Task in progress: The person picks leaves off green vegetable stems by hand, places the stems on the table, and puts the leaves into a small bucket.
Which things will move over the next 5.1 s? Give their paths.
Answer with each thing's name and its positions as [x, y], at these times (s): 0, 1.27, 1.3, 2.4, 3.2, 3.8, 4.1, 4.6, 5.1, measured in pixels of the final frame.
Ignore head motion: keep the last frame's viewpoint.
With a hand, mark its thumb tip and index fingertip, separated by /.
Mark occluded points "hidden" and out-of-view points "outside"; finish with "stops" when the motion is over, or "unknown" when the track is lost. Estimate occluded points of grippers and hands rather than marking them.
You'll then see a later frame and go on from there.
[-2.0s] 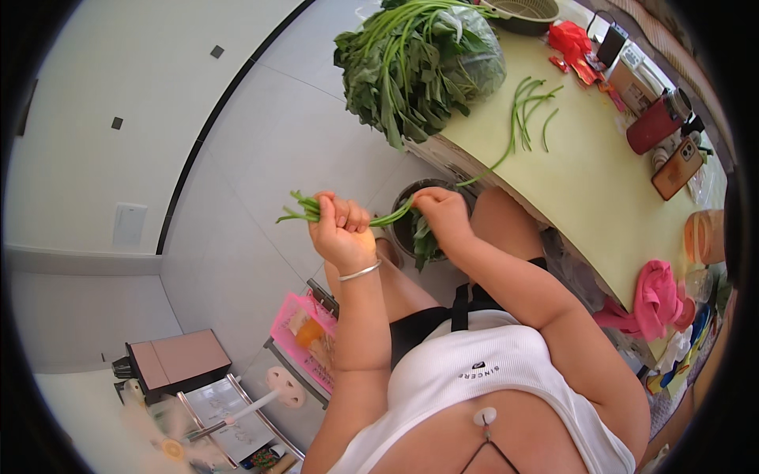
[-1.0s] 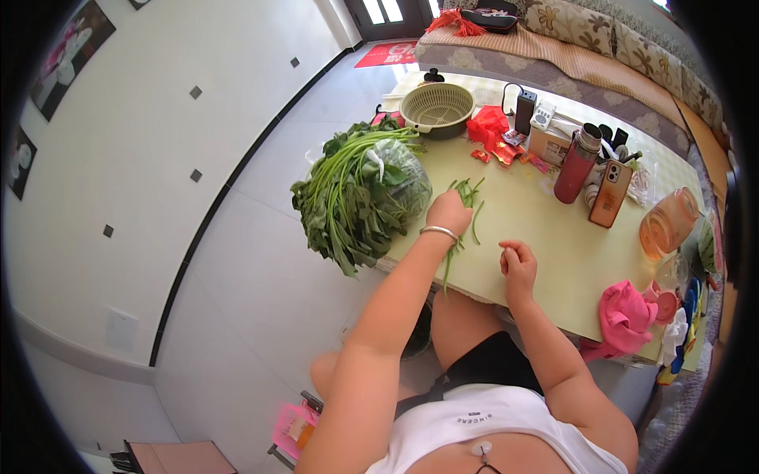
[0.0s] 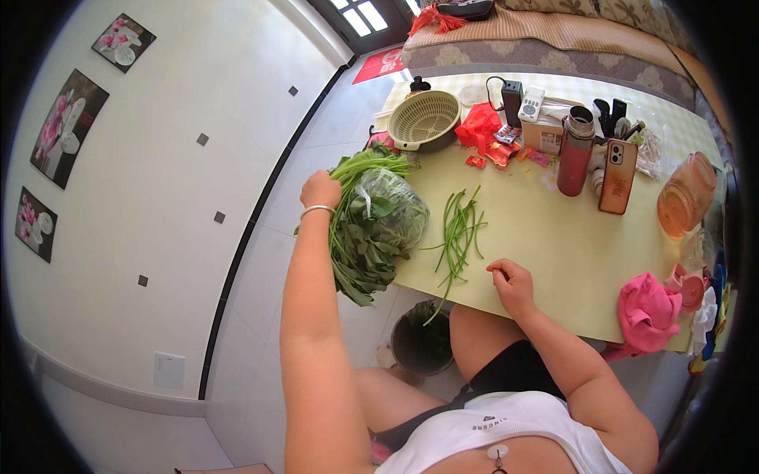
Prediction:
bunch of leafy green stems: [326, 193] [243, 274] [243, 275] [304, 371] [338, 356] [355, 354] [331, 357] [338, 359] [328, 361]
single leafy green stem: hidden hidden hidden [274, 264] [350, 338] [365, 332] hidden hidden hidden
left hand: [336, 181]/[328, 182] [211, 263]/[223, 266] [208, 268]/[221, 270] [269, 370]/[275, 372] [313, 333]/[318, 333] [320, 341]/[328, 344] [300, 349]/[310, 350] [313, 347]/[322, 349] [286, 355]/[294, 357]
right hand: [497, 270]/[493, 270] [319, 253]/[308, 233] [320, 250]/[312, 231] [308, 229]/[300, 231] [369, 336]/[359, 329] [391, 317]/[392, 326] [377, 348]/[381, 344] [373, 347]/[377, 347] [384, 348]/[380, 341]

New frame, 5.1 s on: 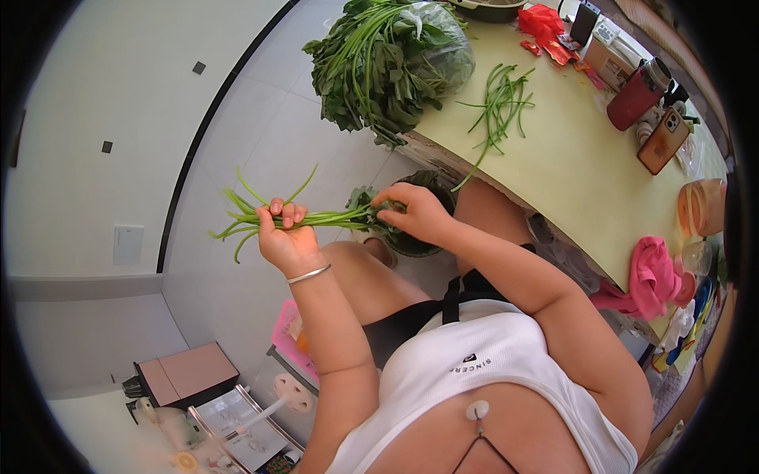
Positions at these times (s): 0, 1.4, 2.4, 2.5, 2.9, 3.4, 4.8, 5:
bunch of leafy green stems: [314, 219] [308, 232] [351, 124] [392, 107] [483, 104] [475, 118] stops
left hand: [257, 209]/[268, 211] [242, 216]/[252, 218] [368, 113]/[371, 116] [413, 102]/[408, 103] [489, 103]/[477, 87] [522, 137]/[519, 120] [547, 182]/[551, 171] [545, 182]/[549, 170]
right hand: [386, 212]/[382, 202] [395, 200]/[394, 197] [403, 214]/[409, 195] [416, 223]/[415, 213] [571, 205]/[563, 201] [632, 167]/[627, 169] [650, 110]/[653, 114] [649, 111]/[654, 114]

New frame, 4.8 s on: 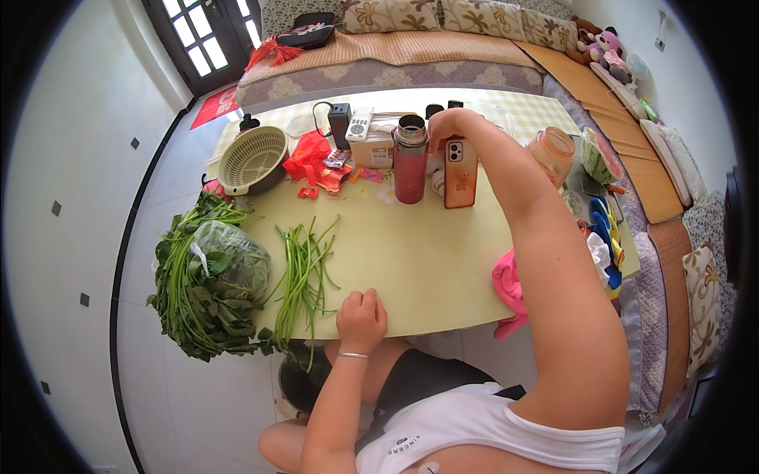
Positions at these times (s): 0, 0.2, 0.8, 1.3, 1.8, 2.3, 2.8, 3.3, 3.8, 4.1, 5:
clear plastic glove: hidden hidden hidden hidden [438, 105] [401, 263] [320, 357] [287, 364] [288, 385] [299, 386] [296, 389]
left hand: [377, 303]/[374, 294] [376, 304]/[372, 293] [376, 304]/[372, 294] [375, 303]/[370, 293] [375, 303]/[371, 295] [392, 284]/[367, 255] [293, 367]/[285, 369] [268, 406]/[269, 405] [277, 412]/[279, 415] [285, 407]/[290, 407] [310, 410]/[309, 412]
right hand: [433, 153]/[439, 153] [434, 153]/[440, 150] [438, 159]/[437, 152] [437, 154]/[436, 149] [445, 84]/[442, 87] [419, 211]/[416, 214] [329, 335]/[326, 334] [310, 339]/[300, 350] [312, 406]/[305, 396] [306, 415]/[301, 405] [304, 388]/[311, 390]

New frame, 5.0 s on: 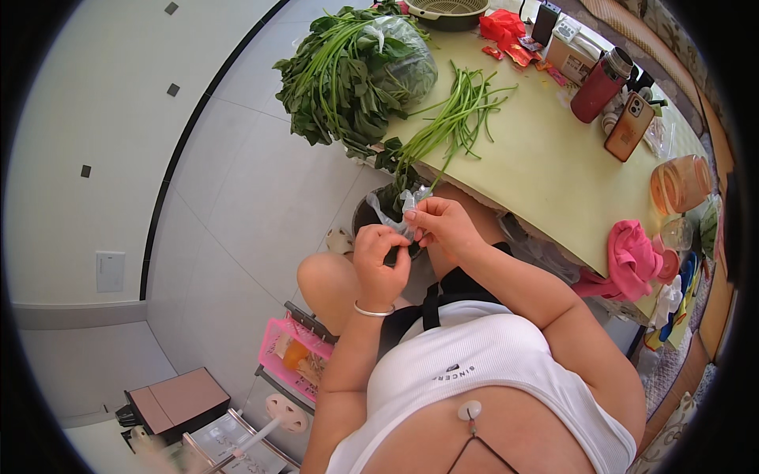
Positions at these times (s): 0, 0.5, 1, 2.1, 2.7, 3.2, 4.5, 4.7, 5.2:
clear plastic glove: [400, 211] [408, 214] [402, 218] [411, 179] [415, 199] [419, 206] [428, 204] stops
left hand: [400, 240]/[400, 241] [390, 228]/[388, 225] [385, 224]/[383, 228] [441, 224]/[438, 223] [415, 219]/[416, 227] [443, 233]/[441, 236] [450, 238]/[446, 238] [449, 238]/[445, 238] [409, 226]/[404, 219]
right hand: [408, 213]/[412, 221] [406, 223]/[419, 229] [419, 221]/[431, 218] [430, 193]/[422, 168] [425, 218]/[409, 207] [435, 208]/[423, 204] [435, 197]/[419, 195] [433, 195]/[415, 190] [448, 179]/[411, 184]

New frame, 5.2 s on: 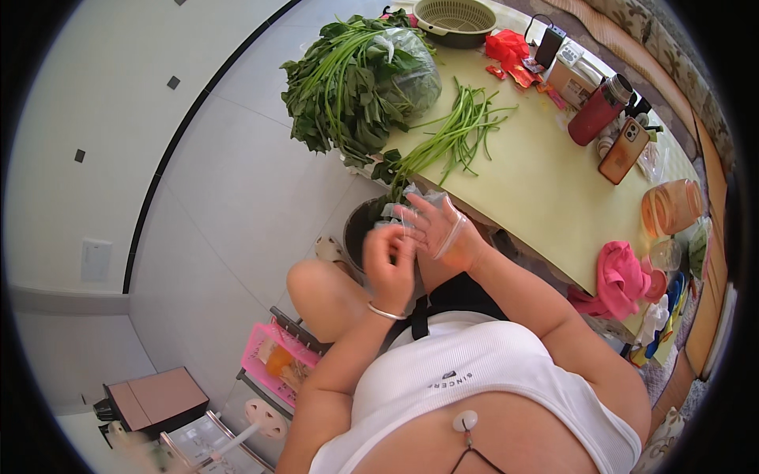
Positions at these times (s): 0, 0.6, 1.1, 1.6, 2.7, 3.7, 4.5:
clear plastic glove: [425, 220] [427, 239] [407, 228] [400, 236] [394, 248] [406, 237] [392, 262]
left hand: [404, 238]/[399, 230] [386, 256]/[386, 258] [410, 261]/[395, 258] [417, 267]/[415, 267] [357, 248]/[358, 241] [432, 290]/[425, 291] [345, 241]/[350, 244]
right hand: [445, 194]/[408, 196] [437, 216]/[419, 227] [420, 210]/[399, 213] [411, 222]/[393, 223] [405, 256]/[377, 235] [390, 261]/[378, 239] [422, 291]/[395, 281]

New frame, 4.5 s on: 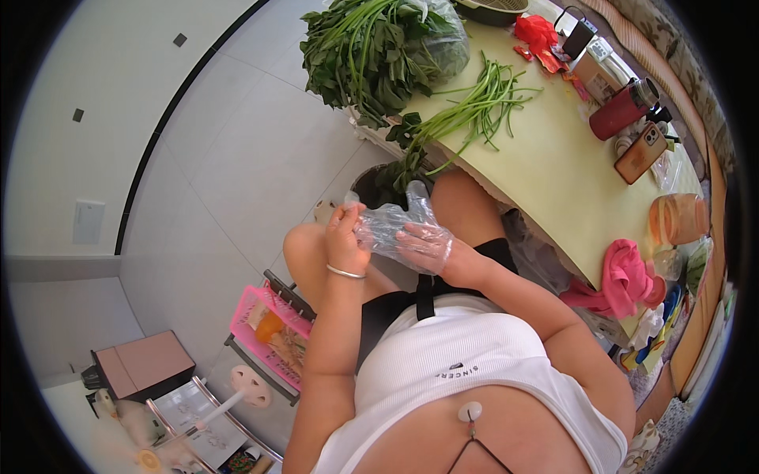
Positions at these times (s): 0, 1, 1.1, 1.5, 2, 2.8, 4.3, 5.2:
clear plastic glove: [401, 230] [418, 217] [419, 219] [420, 203] [428, 186] [414, 197] [425, 207] [419, 207]
left hand: [352, 204]/[357, 207] [412, 233]/[409, 231] [413, 234]/[411, 233] [442, 240]/[440, 239] [454, 237]/[454, 238] [434, 250]/[432, 252] [384, 215]/[385, 216] [401, 227]/[400, 222]
right hand: [429, 263]/[403, 250] [433, 255]/[418, 239] [430, 247]/[416, 231] [430, 207]/[418, 199] [446, 175]/[422, 169] [394, 187]/[394, 174] [418, 223]/[418, 211] [405, 228]/[409, 217]

